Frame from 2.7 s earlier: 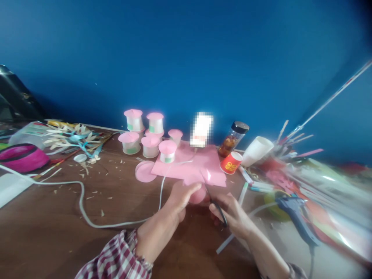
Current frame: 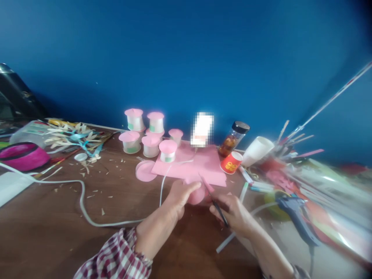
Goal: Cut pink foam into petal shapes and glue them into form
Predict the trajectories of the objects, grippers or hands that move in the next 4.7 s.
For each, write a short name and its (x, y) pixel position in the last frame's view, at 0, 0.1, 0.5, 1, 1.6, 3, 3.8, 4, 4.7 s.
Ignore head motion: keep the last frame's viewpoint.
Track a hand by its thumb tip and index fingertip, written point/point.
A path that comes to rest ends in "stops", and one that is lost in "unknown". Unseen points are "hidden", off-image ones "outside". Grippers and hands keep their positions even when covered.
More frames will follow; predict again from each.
right hand: (210, 206)/(211, 210) (210, 207)/(211, 211) (210, 207)/(212, 213) (211, 207)/(214, 214) (212, 209)/(217, 215) (214, 211)/(222, 218) (213, 210)/(217, 217) (214, 210)/(217, 217) (213, 203)/(217, 211)

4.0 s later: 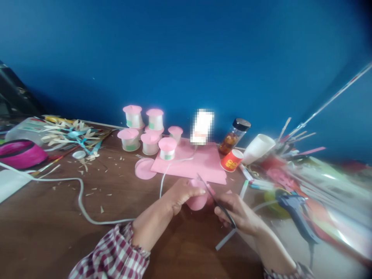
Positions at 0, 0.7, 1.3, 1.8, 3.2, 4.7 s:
black-handled scissors: (216, 201) (220, 200) (225, 188) (232, 184) (226, 186) (216, 194)
pink foam circle: (196, 196) (197, 193) (211, 190) (214, 183) (208, 193) (197, 191)
left hand: (206, 191)/(209, 188) (206, 189)/(206, 186) (214, 187)/(209, 187) (210, 183)/(209, 183) (212, 186)/(210, 183) (205, 181)/(203, 181)
right hand: (214, 208)/(217, 215) (213, 201)/(217, 208) (214, 191)/(214, 179) (222, 186)/(222, 178) (217, 190)/(219, 180) (214, 201)/(212, 196)

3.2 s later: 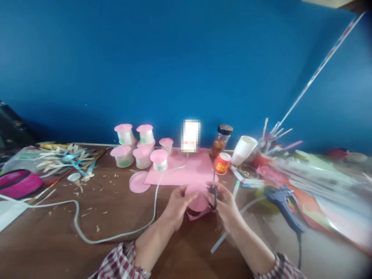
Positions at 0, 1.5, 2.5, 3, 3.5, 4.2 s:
black-handled scissors: (214, 188) (207, 198) stops
pink foam circle: (198, 198) (188, 198) stops
left hand: (200, 190)/(200, 188) (194, 187)/(194, 187) stops
right hand: (205, 194)/(208, 184) (205, 205)/(203, 200) (205, 206)/(204, 206) stops

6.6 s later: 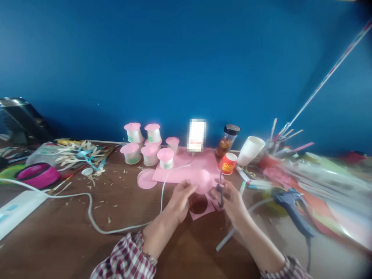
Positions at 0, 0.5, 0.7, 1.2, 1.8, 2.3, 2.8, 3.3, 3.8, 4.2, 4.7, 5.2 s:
black-handled scissors: (220, 188) (221, 187) (223, 188) (219, 192) (206, 204) (206, 201) (206, 201) (206, 202) (206, 202) (206, 201) (218, 187) (215, 182)
pink foam circle: (202, 182) (206, 178) (210, 188) (206, 195) (184, 171) (191, 177) (191, 177) (191, 177) (190, 177) (190, 177) (184, 173) (183, 173)
left hand: (200, 185)/(195, 186) (198, 187)/(196, 186) (199, 196)/(207, 193) (206, 192)/(202, 195) (184, 172)/(181, 177) (190, 177)/(188, 182) (190, 177)/(188, 182) (190, 177)/(187, 183) (189, 177)/(186, 182) (189, 176)/(186, 180) (183, 175)/(180, 177) (183, 177)/(181, 176)
right hand: (210, 192)/(215, 181) (214, 188)/(215, 180) (215, 189)/(216, 179) (209, 195)/(214, 180) (200, 207)/(197, 207) (200, 206)/(198, 204) (200, 206)/(198, 204) (199, 207)/(199, 204) (199, 207)/(199, 205) (199, 206)/(199, 204) (222, 196)/(223, 187) (227, 189)/(224, 180)

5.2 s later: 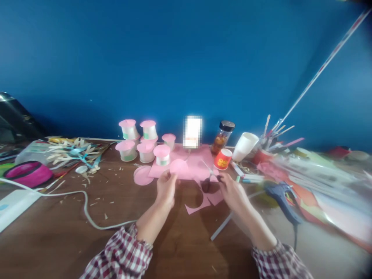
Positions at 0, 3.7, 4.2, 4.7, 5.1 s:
pink foam circle: (179, 169) (186, 185) stops
left hand: (179, 172)/(177, 172) (209, 259)/(212, 255) (203, 265)/(209, 262) (144, 176)/(148, 171) (149, 177)/(145, 169)

